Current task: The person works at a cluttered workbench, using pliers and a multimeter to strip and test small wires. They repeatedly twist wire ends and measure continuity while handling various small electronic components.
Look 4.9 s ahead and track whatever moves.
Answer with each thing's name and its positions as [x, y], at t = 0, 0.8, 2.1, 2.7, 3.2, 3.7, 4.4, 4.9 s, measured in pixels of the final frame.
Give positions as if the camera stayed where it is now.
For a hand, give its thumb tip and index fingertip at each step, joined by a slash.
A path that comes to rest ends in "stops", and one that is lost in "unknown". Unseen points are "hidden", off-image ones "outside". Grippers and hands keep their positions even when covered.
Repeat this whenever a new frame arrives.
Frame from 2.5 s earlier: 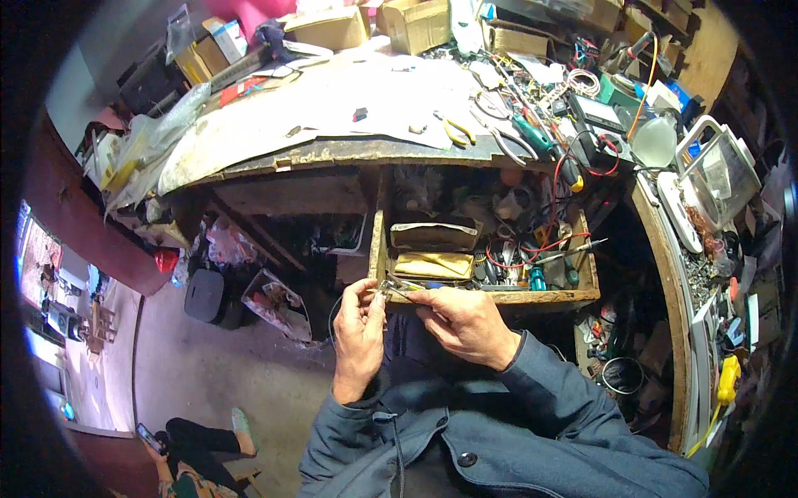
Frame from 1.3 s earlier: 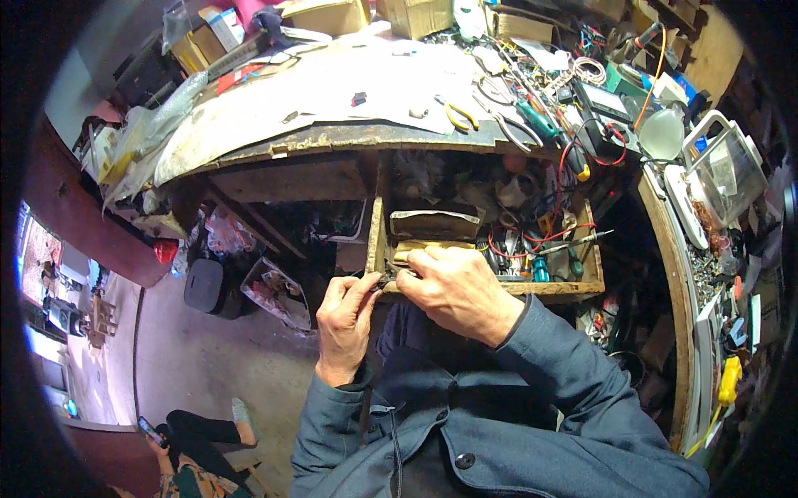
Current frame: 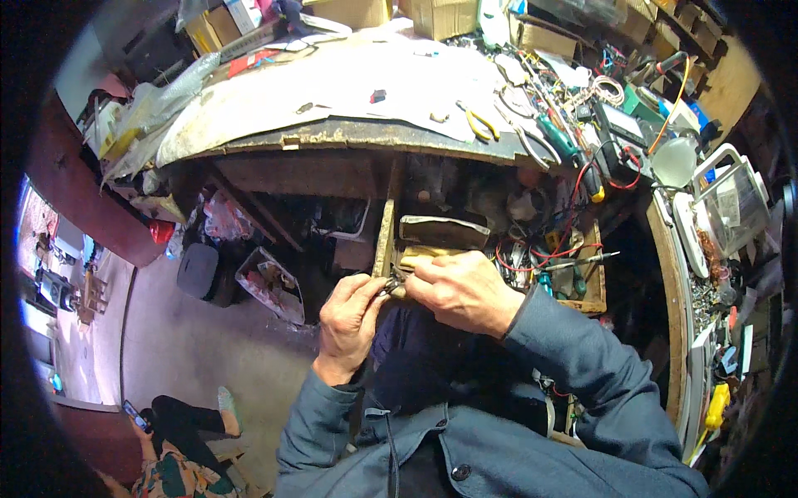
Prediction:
thin metal needle file: hidden hidden [398, 305] [405, 284] [403, 284] [392, 304] [389, 300] [404, 309]
left hand: [380, 297]/[382, 279] [389, 299]/[386, 280] [382, 302]/[386, 279] [384, 301]/[388, 276] [382, 301]/[385, 277] [378, 303]/[378, 278] [374, 302]/[375, 278] [375, 307]/[366, 276]
right hand: [416, 297]/[420, 288] [427, 305]/[422, 294] [408, 312]/[409, 322] [411, 301]/[420, 306] [414, 296]/[424, 300] [403, 308]/[411, 312] [400, 305]/[408, 303] [418, 326]/[423, 318]

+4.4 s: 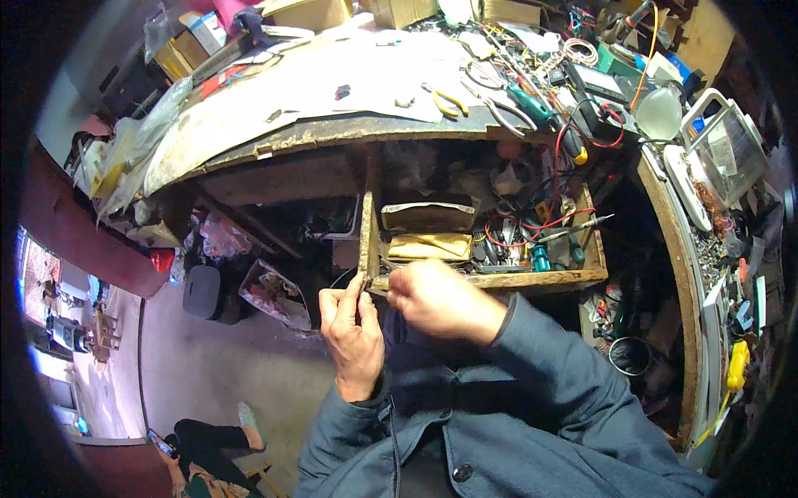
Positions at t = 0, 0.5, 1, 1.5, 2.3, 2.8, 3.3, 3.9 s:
small metal switch component: [365, 283] [375, 288] [379, 300] [372, 321] [384, 341] [382, 347] [293, 336] [377, 282]
thin metal needle file: [379, 293] [394, 299] [395, 321] [394, 336] [407, 349] [407, 358] [434, 316] [404, 282]
left hand: [365, 297]/[362, 272] [363, 301]/[352, 271] [363, 302]/[389, 320] [367, 322]/[380, 346] [382, 344]/[376, 369] [377, 352]/[376, 375] [333, 355]/[342, 371] [384, 283]/[371, 271]
right hand: [391, 296]/[400, 293] [411, 316]/[414, 306] [412, 342]/[413, 337] [426, 352]/[422, 343] [431, 357]/[433, 349] [439, 365]/[439, 355] [450, 350]/[448, 345] [442, 303]/[433, 285]

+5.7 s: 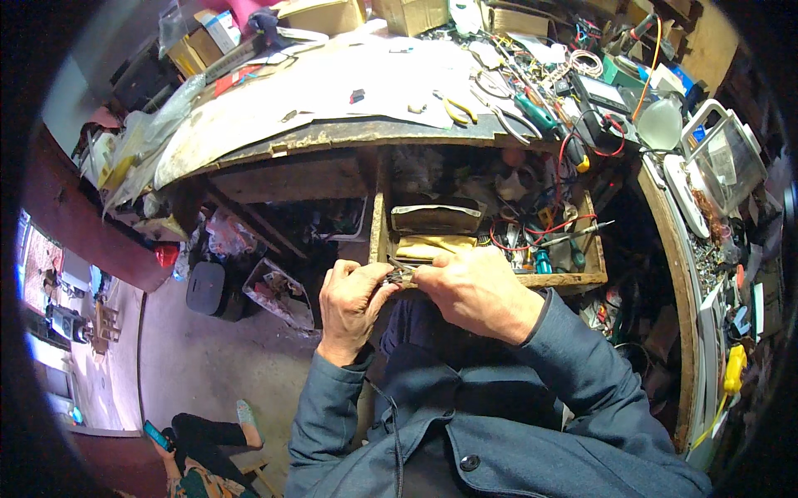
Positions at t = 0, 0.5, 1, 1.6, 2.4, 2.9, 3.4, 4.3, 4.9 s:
small metal switch component: [397, 275] [394, 275] [393, 274] [392, 271] [386, 275] [388, 267] [387, 266] [389, 219] [378, 226]
thin metal needle file: [403, 265] hidden hidden [403, 275] [403, 296] [399, 289] [402, 285] [483, 89] hidden
left hand: [397, 288]/[388, 269] [394, 286]/[388, 268] [388, 285]/[386, 270] [388, 283]/[382, 266] [369, 273]/[391, 293] [376, 267]/[392, 296] [375, 266]/[389, 291] [384, 224]/[400, 223] [387, 231]/[376, 216]
right hand: [432, 287]/[432, 285] [423, 288]/[425, 283] [404, 297]/[417, 293] [424, 295]/[428, 287] [422, 317]/[422, 309] [413, 312]/[411, 300] [418, 303]/[412, 292] [499, 115]/[496, 106] [511, 114]/[513, 112]

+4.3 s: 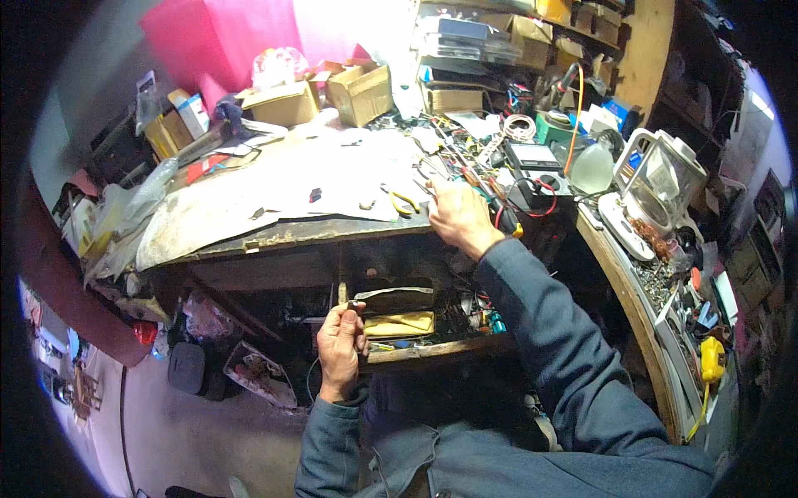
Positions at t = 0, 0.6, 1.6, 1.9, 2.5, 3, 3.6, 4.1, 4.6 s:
small metal switch component: [353, 305] [344, 312] [331, 308] [334, 312] [330, 309] [333, 315] [334, 317] [333, 319] [319, 314]
silver long-nose pliers: hidden hidden [400, 261] [371, 323] [360, 327] stops
left hand: [349, 310]/[363, 307] [353, 315]/[342, 303] [319, 312]/[339, 301] [319, 313]/[338, 301] [322, 315]/[330, 302] [330, 320]/[335, 306] [325, 320]/[344, 313] [320, 320]/[342, 314] [310, 315]/[331, 306]
right hand: [439, 200]/[437, 191] [452, 195]/[454, 192] [428, 283]/[426, 290] [395, 345]/[403, 335] [389, 352]/[394, 337] [395, 355]/[397, 340] [396, 343]/[401, 340] [393, 346]/[401, 341] [398, 353]/[402, 340]

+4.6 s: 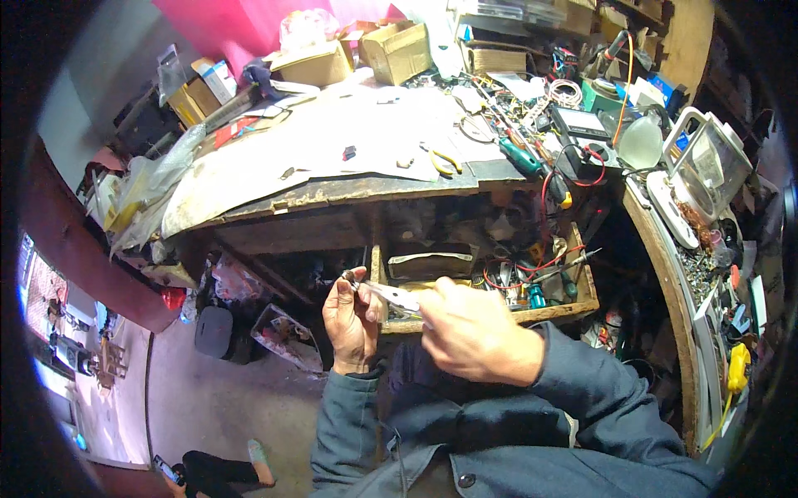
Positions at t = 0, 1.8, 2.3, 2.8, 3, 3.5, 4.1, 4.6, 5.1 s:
small metal switch component: [350, 278] [373, 317] [377, 325] [375, 327] [376, 327] [380, 326] stops
thin metal needle file: hidden [475, 172] [408, 315] [391, 341] [389, 340] [394, 339] [395, 336] [385, 332] [391, 336]
silver long-nose pliers: [398, 296] [475, 141] stops
left hand: [340, 279]/[364, 269] [376, 321]/[372, 306] [380, 332]/[372, 322] [378, 336]/[369, 326] [377, 337]/[369, 327] [378, 335]/[370, 325] [380, 337]/[377, 320] stops
right hand: [433, 324]/[438, 309] [482, 206]/[471, 192] [439, 342]/[428, 322] [418, 363]/[405, 345] [415, 363]/[404, 344] [414, 357]/[408, 344] [411, 353]/[407, 343] [399, 342]/[398, 338] [406, 344]/[406, 338]

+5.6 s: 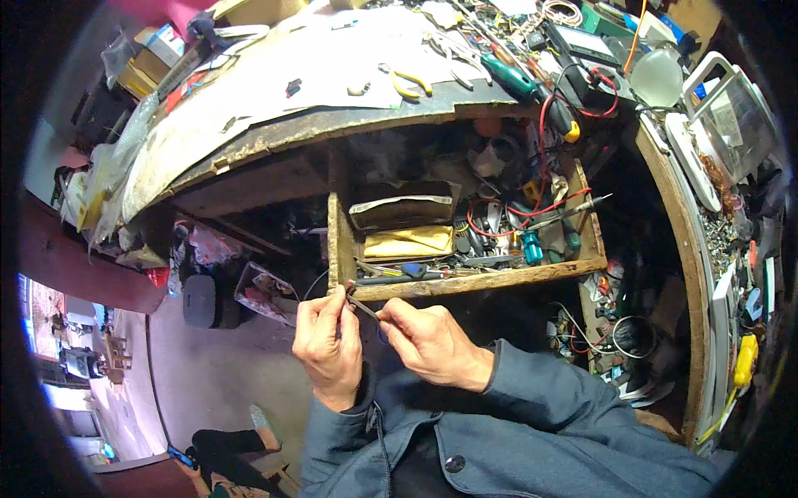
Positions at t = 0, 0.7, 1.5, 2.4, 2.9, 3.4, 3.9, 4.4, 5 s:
small metal switch component: [349, 288] [353, 287] [356, 287] [363, 290] [364, 286] [360, 289] [357, 287] [356, 304] [360, 320]
thin metal needle file: [364, 309] [362, 303] [363, 301] [368, 306] [374, 290] [367, 295] [362, 297] [370, 314] [369, 340]
left hand: [347, 306]/[345, 285] [348, 307]/[346, 285] [350, 307]/[349, 284] [359, 309]/[359, 287] [358, 304]/[360, 284] [353, 305]/[354, 286] [356, 304]/[352, 282] [335, 309]/[340, 294] [340, 321]/[365, 335]
right hand: [386, 327]/[388, 320] [376, 316]/[379, 309] [370, 310]/[374, 316] [381, 319]/[384, 322] [384, 296]/[399, 295] [374, 303]/[388, 299] [371, 306]/[379, 308] [382, 331]/[389, 327] [380, 356]/[382, 352]

